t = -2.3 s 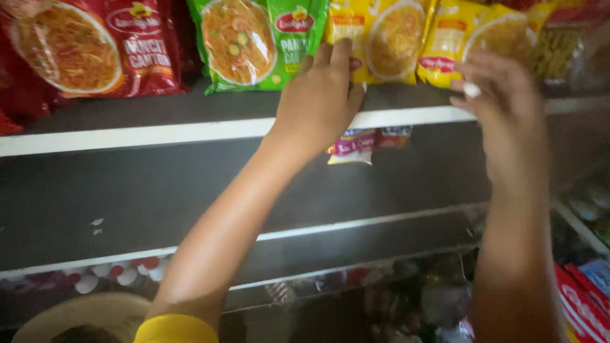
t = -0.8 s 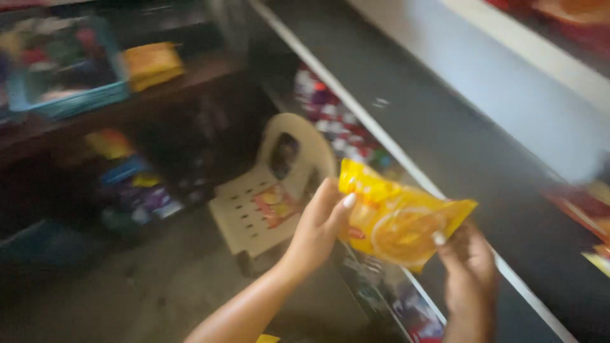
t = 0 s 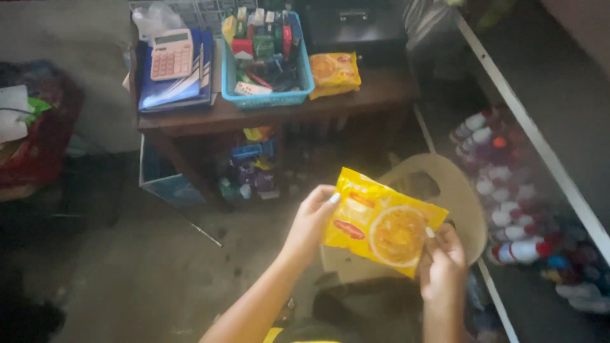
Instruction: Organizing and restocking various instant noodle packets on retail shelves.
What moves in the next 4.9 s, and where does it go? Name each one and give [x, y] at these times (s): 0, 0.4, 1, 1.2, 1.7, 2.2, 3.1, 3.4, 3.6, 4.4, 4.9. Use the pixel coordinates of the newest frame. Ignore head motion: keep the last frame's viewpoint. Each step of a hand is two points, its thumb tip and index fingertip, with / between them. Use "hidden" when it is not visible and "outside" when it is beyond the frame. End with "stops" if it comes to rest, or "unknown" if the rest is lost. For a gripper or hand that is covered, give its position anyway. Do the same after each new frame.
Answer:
yellow instant noodle packet: [383, 224] [366, 147] [364, 118] [345, 93] [339, 94] [344, 68] hidden hidden hidden hidden hidden
left hand: [338, 198]/[343, 198] [362, 148]/[351, 136] [342, 87]/[345, 84] [325, 60]/[320, 56] [316, 53]/[307, 45] [328, 42]/[327, 25] [560, 307]/[569, 298] outside outside unknown
right hand: [428, 237]/[434, 235] [389, 183]/[389, 168] [389, 96]/[386, 91] [373, 70]/[371, 70] [359, 73]/[363, 73] [382, 85]/[383, 84] outside outside outside unknown

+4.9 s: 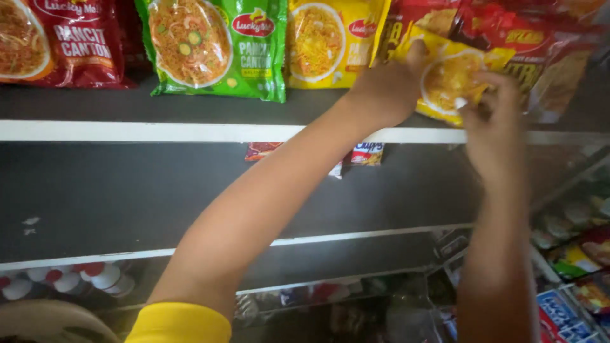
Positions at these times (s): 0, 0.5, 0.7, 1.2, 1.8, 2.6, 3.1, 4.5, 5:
yellow instant noodle packet: [448, 78] [497, 39] [483, 80] [260, 249] outside outside outside outside outside
left hand: [408, 83]/[413, 39] [432, 64]/[428, 21] [412, 91]/[392, 40] [180, 280]/[187, 272] outside outside unknown
right hand: [463, 105]/[480, 81] [491, 94]/[524, 63] [490, 146]/[522, 108] [321, 240]/[310, 218] outside unknown

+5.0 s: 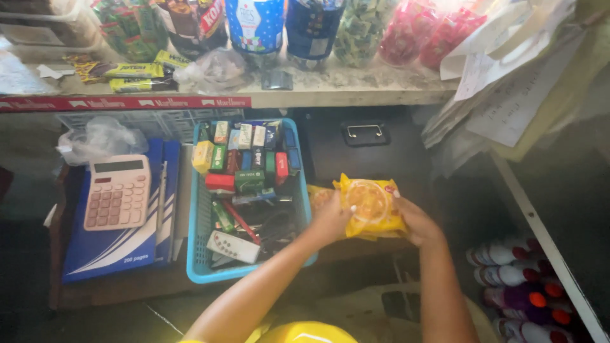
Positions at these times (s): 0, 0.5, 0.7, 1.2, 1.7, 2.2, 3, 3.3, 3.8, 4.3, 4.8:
yellow instant noodle packet: [370, 205] [343, 207] [349, 206] [381, 205] [374, 205] [376, 215] [328, 101] [327, 101] [333, 102] [333, 102] hidden
stack of yellow noodle packets: [355, 227] [347, 233] [349, 234] [374, 228] [372, 231] [377, 245] [331, 129] [328, 128] [333, 128] [333, 128] hidden
left hand: [352, 210]/[343, 195] [335, 211]/[308, 187] [343, 208]/[323, 180] [374, 209]/[357, 186] [367, 195]/[352, 194] [372, 203]/[365, 194] [318, 91]/[329, 97] [317, 84]/[329, 94] [320, 94]/[287, 78] [439, 223]/[450, 192] outside
right hand: [394, 195]/[382, 190] [364, 201]/[361, 198] [372, 198]/[363, 195] [405, 194]/[397, 189] [406, 195]/[389, 190] [405, 202]/[391, 192] [350, 86]/[335, 103] [351, 87]/[339, 103] [375, 96]/[367, 99] [470, 241]/[463, 230] outside

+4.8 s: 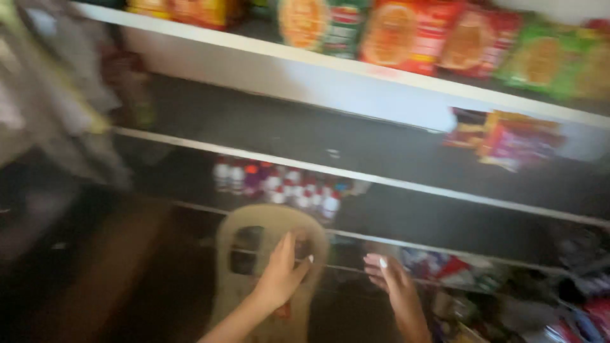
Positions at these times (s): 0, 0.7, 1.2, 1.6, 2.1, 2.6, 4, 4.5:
yellow instant noodle packet: [593, 71] [593, 71] [593, 71] [593, 71] [587, 62] outside outside outside
left hand: [308, 257]/[303, 231] [476, 271]/[474, 247] [540, 185]/[545, 161] outside outside/[597, 34] outside outside outside
right hand: [388, 258]/[370, 256] [535, 301]/[510, 292] [561, 208]/[539, 206] outside outside outside [361, 303]/[343, 306] [253, 336]/[250, 337]

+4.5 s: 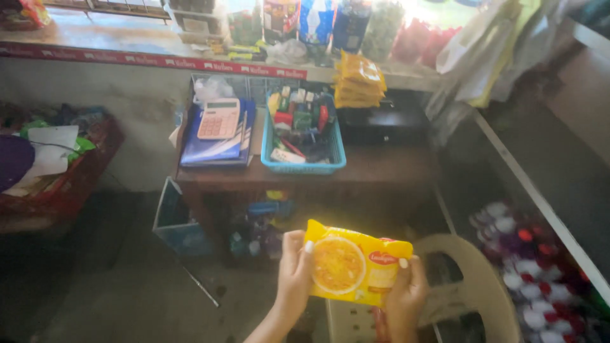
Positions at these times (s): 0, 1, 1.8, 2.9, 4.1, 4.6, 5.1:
yellow instant noodle packet: [356, 266] [421, 99] [396, 95] hidden hidden hidden hidden
left hand: [310, 245]/[309, 240] [416, 110]/[398, 97] [410, 115]/[390, 99] outside unknown
right hand: [403, 260]/[398, 261] [436, 108]/[441, 107] [413, 110]/[421, 104] outside unknown

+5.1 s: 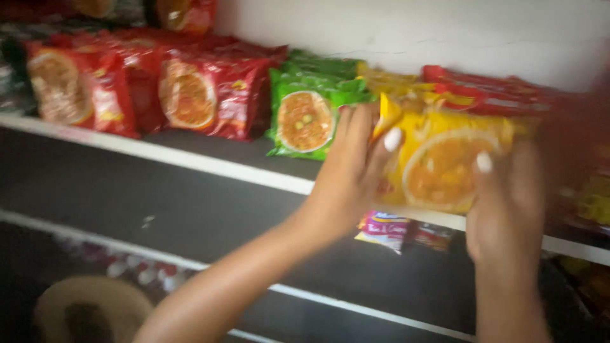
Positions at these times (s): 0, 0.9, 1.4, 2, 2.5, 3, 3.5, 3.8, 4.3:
yellow instant noodle packet: [443, 160] outside outside outside outside outside outside outside hidden
left hand: [393, 141]/[381, 118] outside outside outside outside outside outside outside outside
right hand: [479, 160]/[492, 128] outside outside outside outside outside outside outside outside

